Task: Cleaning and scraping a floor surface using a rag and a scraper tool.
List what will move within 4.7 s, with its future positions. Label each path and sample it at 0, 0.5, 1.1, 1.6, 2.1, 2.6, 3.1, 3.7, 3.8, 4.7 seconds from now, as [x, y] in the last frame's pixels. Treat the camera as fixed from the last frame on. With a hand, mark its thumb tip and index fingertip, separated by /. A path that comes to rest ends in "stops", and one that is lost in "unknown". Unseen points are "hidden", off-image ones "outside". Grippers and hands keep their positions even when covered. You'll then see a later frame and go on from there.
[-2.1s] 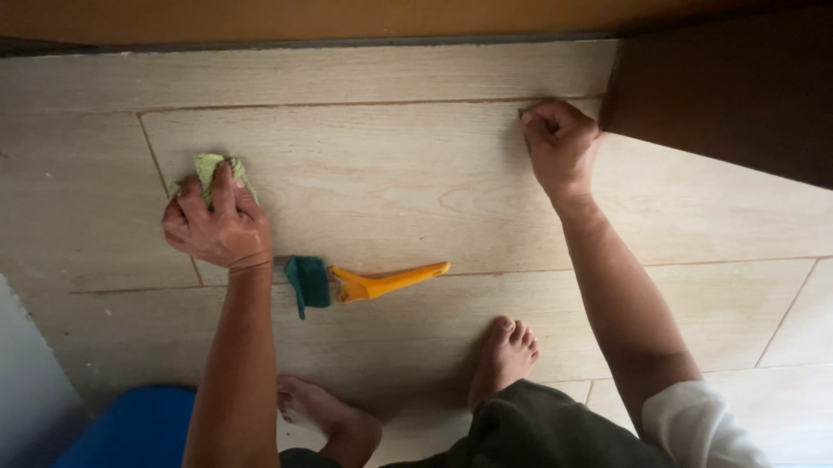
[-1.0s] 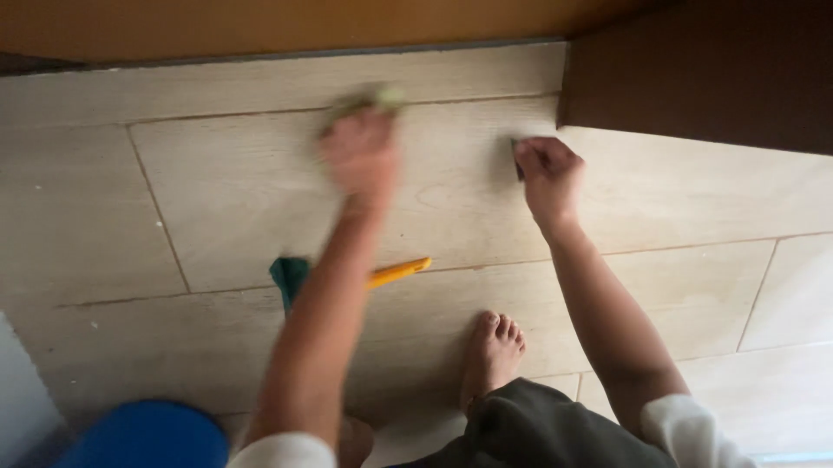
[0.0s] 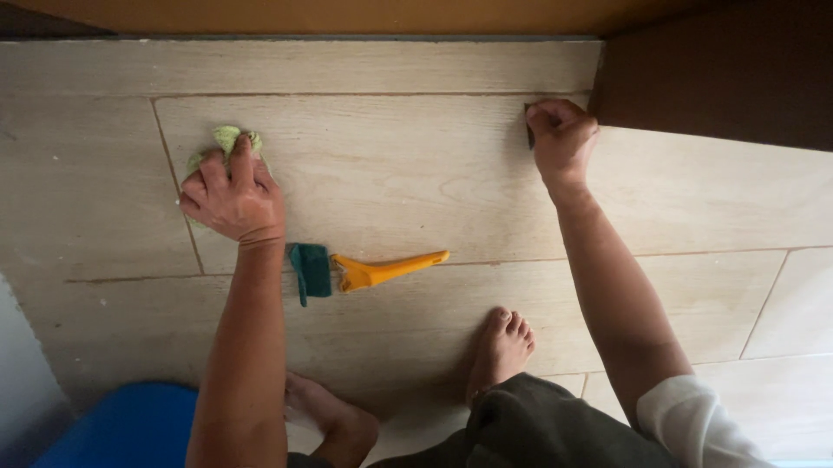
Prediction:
light green rag: [226, 151] [228, 145] [509, 99] [251, 156] [247, 158] [250, 153] [419, 117] [419, 90] [423, 99] [161, 150]
small dark scraper blade: [530, 125] [537, 134] [595, 188] [559, 122] [559, 122] [558, 119] [586, 200] [614, 201] [615, 202] [449, 75]
left hand: [252, 155]/[248, 145] [246, 163]/[248, 141] [533, 128]/[550, 98] [274, 165]/[271, 151] [275, 162]/[270, 146] [277, 155]/[273, 141] [443, 129]/[437, 116] [459, 114]/[465, 89] [462, 110]/[458, 86] [188, 155]/[166, 138]
right hand: [533, 110]/[535, 109] [542, 118]/[542, 120] [606, 172]/[603, 176] [572, 112]/[571, 112] [574, 116]/[569, 111] [574, 113]/[570, 109] [595, 189]/[593, 192] [624, 192]/[621, 194] [628, 193]/[625, 194] [455, 74]/[455, 68]

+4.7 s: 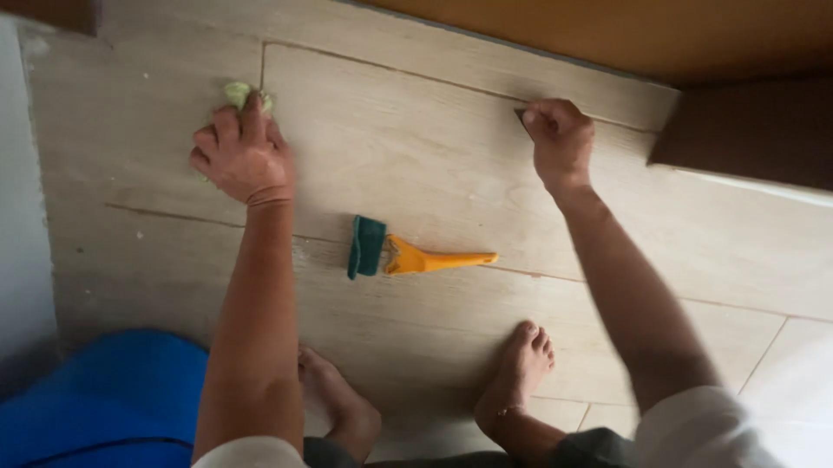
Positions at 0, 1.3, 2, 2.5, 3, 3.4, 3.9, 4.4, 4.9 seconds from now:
light green rag: [241, 108] [236, 108] [234, 108] [238, 108] [441, 115] [200, 123] [188, 124] [185, 130] [181, 136]
small dark scraper blade: [522, 117] [489, 104] [475, 102] [487, 98] [617, 140] [483, 114] [467, 101] [451, 110] [419, 97]
left hand: [262, 121]/[252, 98] [261, 116]/[255, 96] [261, 113]/[254, 95] [269, 116]/[259, 98] [490, 125]/[490, 97] [221, 132]/[216, 112] [217, 128]/[204, 103] stops
right hand: [528, 117]/[529, 113] [505, 99]/[498, 108] [498, 93]/[487, 109] [506, 91]/[496, 99] [626, 138]/[624, 145] [500, 115]/[496, 112] [475, 98]/[472, 98] [466, 107]/[459, 108] [433, 93]/[426, 100]

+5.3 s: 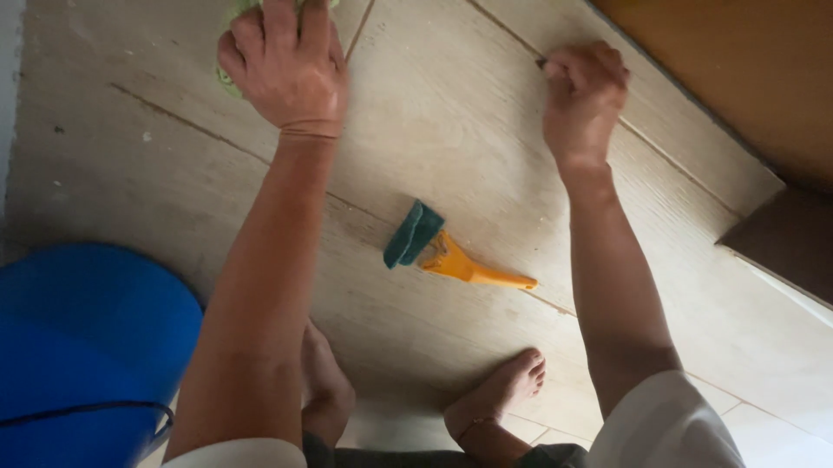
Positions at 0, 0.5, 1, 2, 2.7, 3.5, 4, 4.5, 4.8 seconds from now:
light green rag: [264, 18] [258, 17] [252, 23] [510, 88] [385, 92] [382, 74] stops
small dark scraper blade: [541, 65] [552, 75] [543, 63] [685, 217] [556, 110] [553, 86] [568, 96] [561, 89] [561, 87]
left hand: [311, 14]/outside [308, 16]/outside [305, 11]/outside [568, 112]/[577, 93] [438, 117]/[445, 102] [444, 93]/[446, 80] stops
right hand: [565, 70]/[555, 72] [572, 75]/[563, 77] [567, 68]/[562, 69] [699, 211]/[700, 213] [566, 108]/[563, 105] [565, 90]/[562, 87] [579, 99]/[579, 94] [575, 91]/[571, 89] [575, 90]/[571, 88]

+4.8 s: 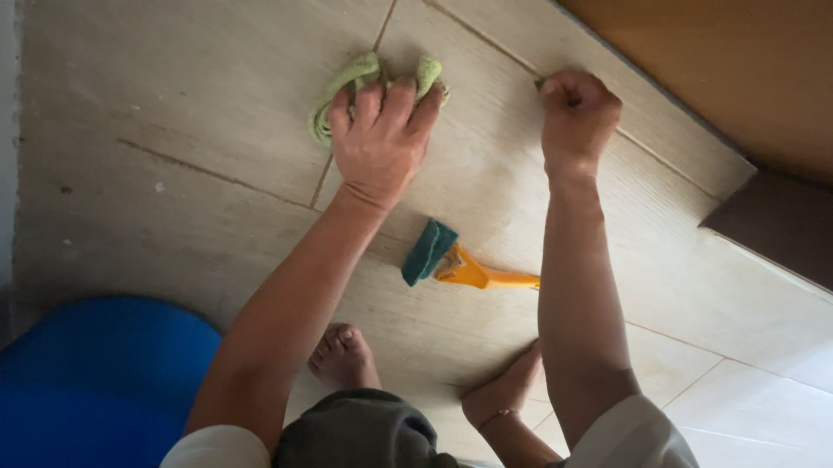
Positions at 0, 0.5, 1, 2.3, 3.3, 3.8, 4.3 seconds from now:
light green rag: [371, 88] [367, 86] [555, 137] [265, 36] [254, 40] [568, 164] [289, 43]
small dark scraper blade: [539, 86] [538, 88] [629, 200] [567, 127] [573, 115] [644, 244] [632, 231]
left hand: [430, 103]/[437, 87] [423, 104]/[432, 87] [597, 169]/[601, 148] [327, 31]/[333, 7] [321, 17]/[327, 5] [589, 195]/[595, 179] [369, 12]/[368, 34]
right hand: [552, 87]/[548, 86] [552, 92]/[546, 89] [636, 202]/[639, 207] [579, 128]/[576, 125] [582, 119]/[580, 116] [651, 239]/[655, 243] [638, 231]/[640, 233]

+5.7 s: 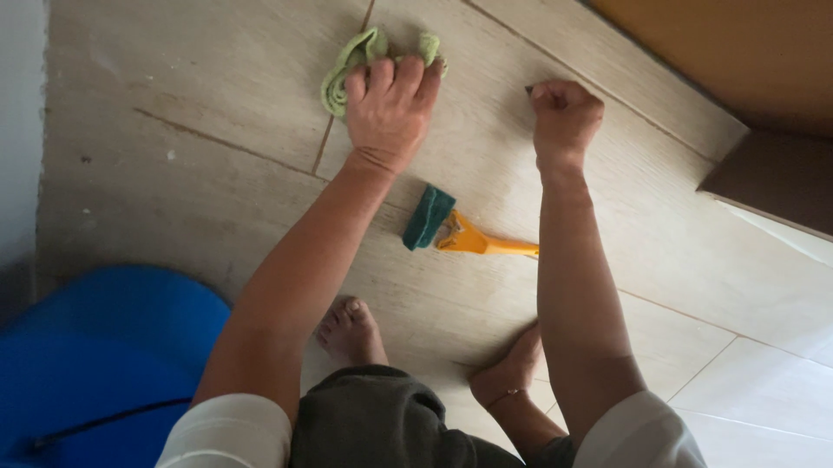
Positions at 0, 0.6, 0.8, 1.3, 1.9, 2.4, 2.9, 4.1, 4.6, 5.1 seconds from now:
light green rag: [375, 62] [374, 58] [373, 58] [371, 59] [369, 57] [363, 57] [502, 94] [248, 38] [264, 39] [277, 40]
small dark scraper blade: [530, 91] [534, 87] [533, 90] [535, 86] [533, 87] [529, 87] [594, 154] [489, 69] [502, 86] [580, 97]
left hand: [432, 77]/[435, 59] [432, 75]/[436, 56] [430, 71]/[434, 57] [427, 71]/[432, 57] [428, 72]/[431, 56] [422, 73]/[426, 57] [545, 132]/[549, 113] [328, 6]/outside unknown
right hand: [536, 89]/[538, 88] [543, 91]/[543, 89] [540, 88]/[540, 86] [544, 89]/[543, 87] [546, 87]/[543, 93] [543, 89]/[539, 93] [600, 154]/[597, 158] [522, 64]/[510, 69] [519, 86]/[511, 90] [588, 97]/[584, 96]

